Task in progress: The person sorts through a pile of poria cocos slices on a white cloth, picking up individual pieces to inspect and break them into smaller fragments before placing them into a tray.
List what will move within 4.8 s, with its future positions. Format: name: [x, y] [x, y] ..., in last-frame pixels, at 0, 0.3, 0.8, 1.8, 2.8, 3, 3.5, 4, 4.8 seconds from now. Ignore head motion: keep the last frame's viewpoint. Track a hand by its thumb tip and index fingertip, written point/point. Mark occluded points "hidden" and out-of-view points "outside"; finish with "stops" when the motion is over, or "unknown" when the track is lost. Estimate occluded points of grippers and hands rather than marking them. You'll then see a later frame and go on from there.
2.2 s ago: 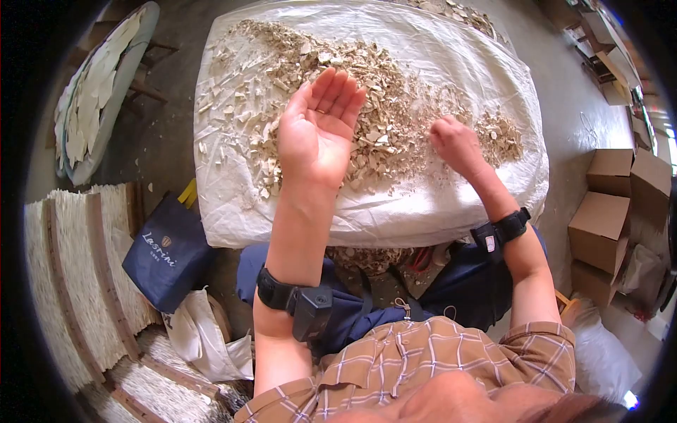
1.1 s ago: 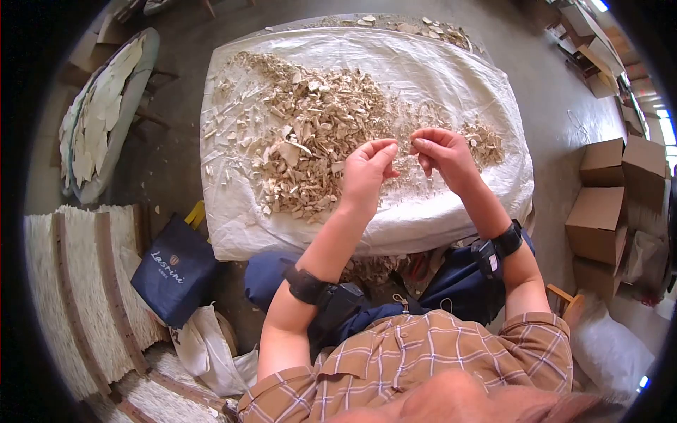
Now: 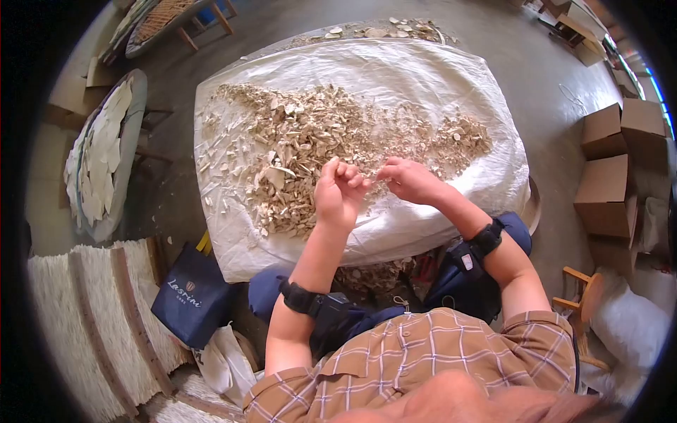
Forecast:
small pale poria fragment: hidden hidden hidden hidden hidden [446, 152] [418, 138] [393, 168] hidden
left hand: [335, 159]/[340, 172] [315, 161]/[323, 168] [308, 156]/[314, 147] [329, 153]/[335, 145] [347, 157]/[355, 149] [348, 157]/[356, 150] [372, 162]/[377, 156] [391, 172]/[387, 162] [351, 158]/[353, 165]
right hand: [392, 177]/[384, 174] [422, 131]/[418, 123] [430, 125]/[424, 123] [452, 148]/[451, 146] [454, 141]/[451, 139] [452, 149]/[449, 148] [425, 138]/[418, 134] [401, 164]/[386, 144] [452, 135]/[440, 123]

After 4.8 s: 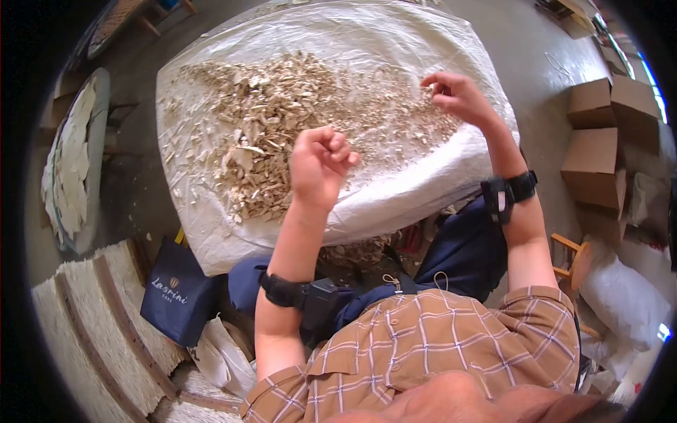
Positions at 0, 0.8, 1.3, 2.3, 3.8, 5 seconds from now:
small pale poria fragment: hidden hidden hidden [338, 102] [356, 141] hidden
left hand: [324, 130]/[326, 137] [298, 118]/[304, 138] [289, 120]/[297, 142] [251, 131]/[261, 152] [312, 137]/[324, 143] [236, 139]/[242, 140]
right hand: [439, 99]/[425, 86] [475, 96]/[471, 95] [450, 105]/[443, 98] [351, 108]/[345, 102] [364, 138]/[364, 140] [387, 108]/[384, 103]

